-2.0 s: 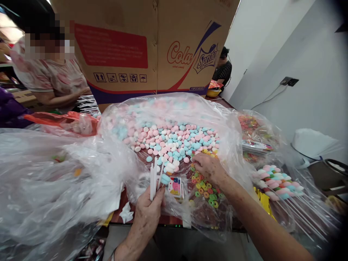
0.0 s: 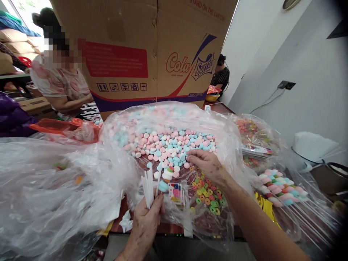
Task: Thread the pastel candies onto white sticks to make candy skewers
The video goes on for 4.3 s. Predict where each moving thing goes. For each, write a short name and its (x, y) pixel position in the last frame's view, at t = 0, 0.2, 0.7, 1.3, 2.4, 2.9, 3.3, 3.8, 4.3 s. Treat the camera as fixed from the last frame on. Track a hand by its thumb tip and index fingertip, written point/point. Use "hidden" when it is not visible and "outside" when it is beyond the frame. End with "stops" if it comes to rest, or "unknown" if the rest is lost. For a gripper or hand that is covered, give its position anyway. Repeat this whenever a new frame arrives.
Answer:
bunch of white sticks: (149, 190) (146, 188) (148, 187) (150, 186) (152, 188) (152, 187) (153, 187) (161, 187) (161, 186)
candy skewer with pink top: (165, 183) (163, 182) (164, 182) (166, 182) (167, 183) (166, 182) (167, 182) (172, 184) (172, 182)
white pastel candy: (167, 175) (165, 174) (167, 174) (168, 175) (169, 175) (169, 175) (170, 175) (176, 178) (175, 177)
green gummy ring: (170, 170) (168, 168) (169, 168) (170, 169) (172, 170) (171, 170) (172, 170) (179, 172) (178, 172)
pink pastel candy: hidden hidden hidden hidden (197, 170) (186, 165) (185, 165) (184, 166) (181, 166)
right hand: (188, 159)/(184, 158) (182, 167)/(181, 172) (192, 166)/(189, 165) (191, 182)/(187, 184) (197, 170)/(195, 170) (189, 164)/(186, 164) (189, 167)/(183, 167) (185, 166)/(184, 161) (182, 167)/(178, 162)

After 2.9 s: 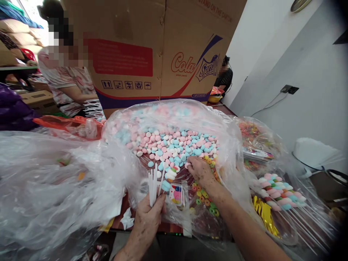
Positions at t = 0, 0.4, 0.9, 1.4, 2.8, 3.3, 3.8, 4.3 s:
bunch of white sticks: (153, 186) (154, 186) (162, 187) (162, 186) hidden hidden hidden (148, 185)
candy skewer with pink top: (167, 182) (168, 182) (174, 184) (174, 182) (179, 178) (312, 178) hidden hidden
white pastel candy: (170, 175) (171, 175) (177, 178) (176, 177) (181, 174) hidden hidden hidden
green gummy ring: (173, 170) (174, 170) (180, 173) (180, 173) (182, 169) hidden hidden hidden
left hand: (166, 194)/(163, 209) (166, 194)/(164, 206) (167, 196)/(170, 203) (167, 195)/(166, 210) unknown
right hand: (190, 165)/(187, 165) (190, 168)/(184, 167) (188, 167)/(186, 162) (184, 168)/(180, 163) (179, 181)/(183, 160) (312, 179)/(304, 169) (296, 177)/(287, 173) (177, 170)/(170, 169)

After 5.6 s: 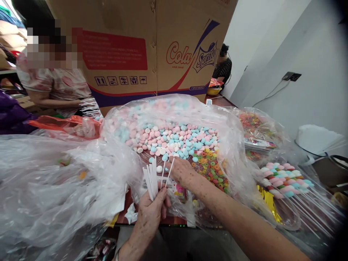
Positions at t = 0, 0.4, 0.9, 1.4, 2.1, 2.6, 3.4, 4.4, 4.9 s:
bunch of white sticks: (151, 181) (152, 182) (154, 182) (155, 182) (157, 183) (168, 184) (168, 185) (162, 184) (163, 183)
candy skewer with blue candies: (170, 173) (169, 174) (171, 174) (172, 173) (175, 173) (182, 177) (180, 179) (173, 182) (175, 180)
blue pastel candy: hidden hidden hidden hidden hidden (191, 162) (188, 165) (174, 182) (175, 181)
left hand: (168, 187)/(167, 189) (168, 187)/(167, 191) (169, 187)/(168, 191) (168, 188)/(168, 191) (172, 188)/(169, 191) (172, 192)/(174, 201) (173, 192)/(174, 202) (169, 191)/(169, 201) (170, 191)/(169, 203)
right hand: (170, 169)/(166, 170) (184, 158)/(182, 155) (182, 167)/(178, 165) (185, 169)/(180, 169) (185, 174)/(181, 177) (194, 162)/(194, 160) (189, 165)/(186, 161) (184, 178)/(177, 168) (204, 163)/(200, 163)

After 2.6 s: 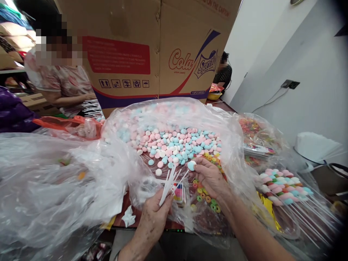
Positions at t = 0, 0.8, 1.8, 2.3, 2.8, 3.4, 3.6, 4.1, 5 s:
candy skewer with blue candies: (181, 181) (179, 182) (173, 185) (175, 183) stops
blue pastel candy: (191, 165) (188, 168) (173, 185) (174, 184) (174, 183) (174, 184) stops
orange gummy ring: hidden hidden hidden hidden hidden hidden (189, 163) (184, 166) (183, 172)
right hand: (194, 165)/(194, 164) (189, 168)/(186, 165) (184, 181)/(177, 170) (204, 167)/(200, 167) (197, 166)/(195, 169) (192, 167)/(191, 171) (189, 164)/(186, 164) (186, 167)/(181, 164) (188, 174)/(180, 168)

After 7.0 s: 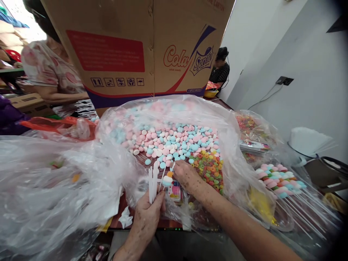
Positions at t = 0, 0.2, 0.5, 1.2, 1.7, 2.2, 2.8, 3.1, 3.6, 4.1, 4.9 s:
bunch of white sticks: hidden (154, 184) (154, 185) (153, 185) (153, 185) (153, 185) (162, 186) (164, 185) (164, 184) (159, 185) (158, 185)
orange gummy ring: hidden (171, 175) (170, 175) (170, 174) (170, 175) (170, 175) (175, 177) (176, 177) (175, 177) (171, 182) (171, 180)
blue pastel candy: hidden hidden hidden hidden hidden hidden (186, 161) (183, 163) (180, 165) (172, 178) (173, 175)
right hand: (174, 171)/(170, 170) (180, 166)/(176, 166) (176, 168)/(173, 167) (184, 164)/(177, 161) (180, 169)/(175, 167) (178, 171)/(175, 171) (186, 161)/(186, 158) (184, 163)/(183, 159) (182, 169)/(177, 162) (177, 181)/(166, 173) (196, 166)/(192, 168)

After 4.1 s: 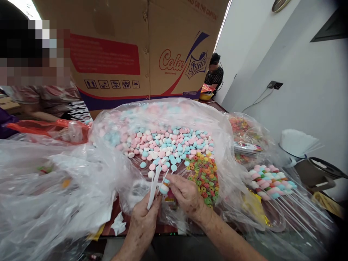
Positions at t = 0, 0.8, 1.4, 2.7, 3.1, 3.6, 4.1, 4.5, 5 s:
bunch of white sticks: (154, 188) (153, 189) (153, 189) (159, 189) (159, 190) (160, 190) (141, 190) (136, 188) (138, 189)
candy skewer with blue candies: (164, 188) (165, 185) (166, 184) (169, 186) (169, 186) (170, 190) (159, 182) stops
blue pastel candy: (164, 189) (163, 189) (164, 189) (167, 189) (167, 190) (168, 193) (157, 187) stops
orange gummy ring: (166, 185) (166, 183) (167, 182) (169, 184) (170, 185) (171, 189) (159, 182) (155, 180) (157, 180)
blue pastel candy: (167, 181) (169, 178) (169, 177) (173, 179) (173, 180) (174, 185) (161, 176) (156, 174) (158, 174)
yellow gummy ring: hidden hidden hidden (177, 171) (178, 172) (177, 180) (164, 170) (158, 168) (161, 168)
left hand: (160, 197)/(162, 196) (159, 196)/(161, 203) (160, 196)/(160, 206) (162, 198)/(166, 199) (163, 198)/(167, 201) (163, 199)/(167, 203) (157, 194)/(155, 204) (155, 192)/(151, 196) (156, 193)/(153, 201)
right hand: (171, 184)/(161, 176) (191, 168)/(188, 171) (191, 162)/(188, 164) (178, 173)/(177, 170) (182, 171)/(176, 168) (179, 182)/(173, 183) (187, 155)/(184, 155) (173, 164)/(170, 166) (177, 161)/(171, 157)

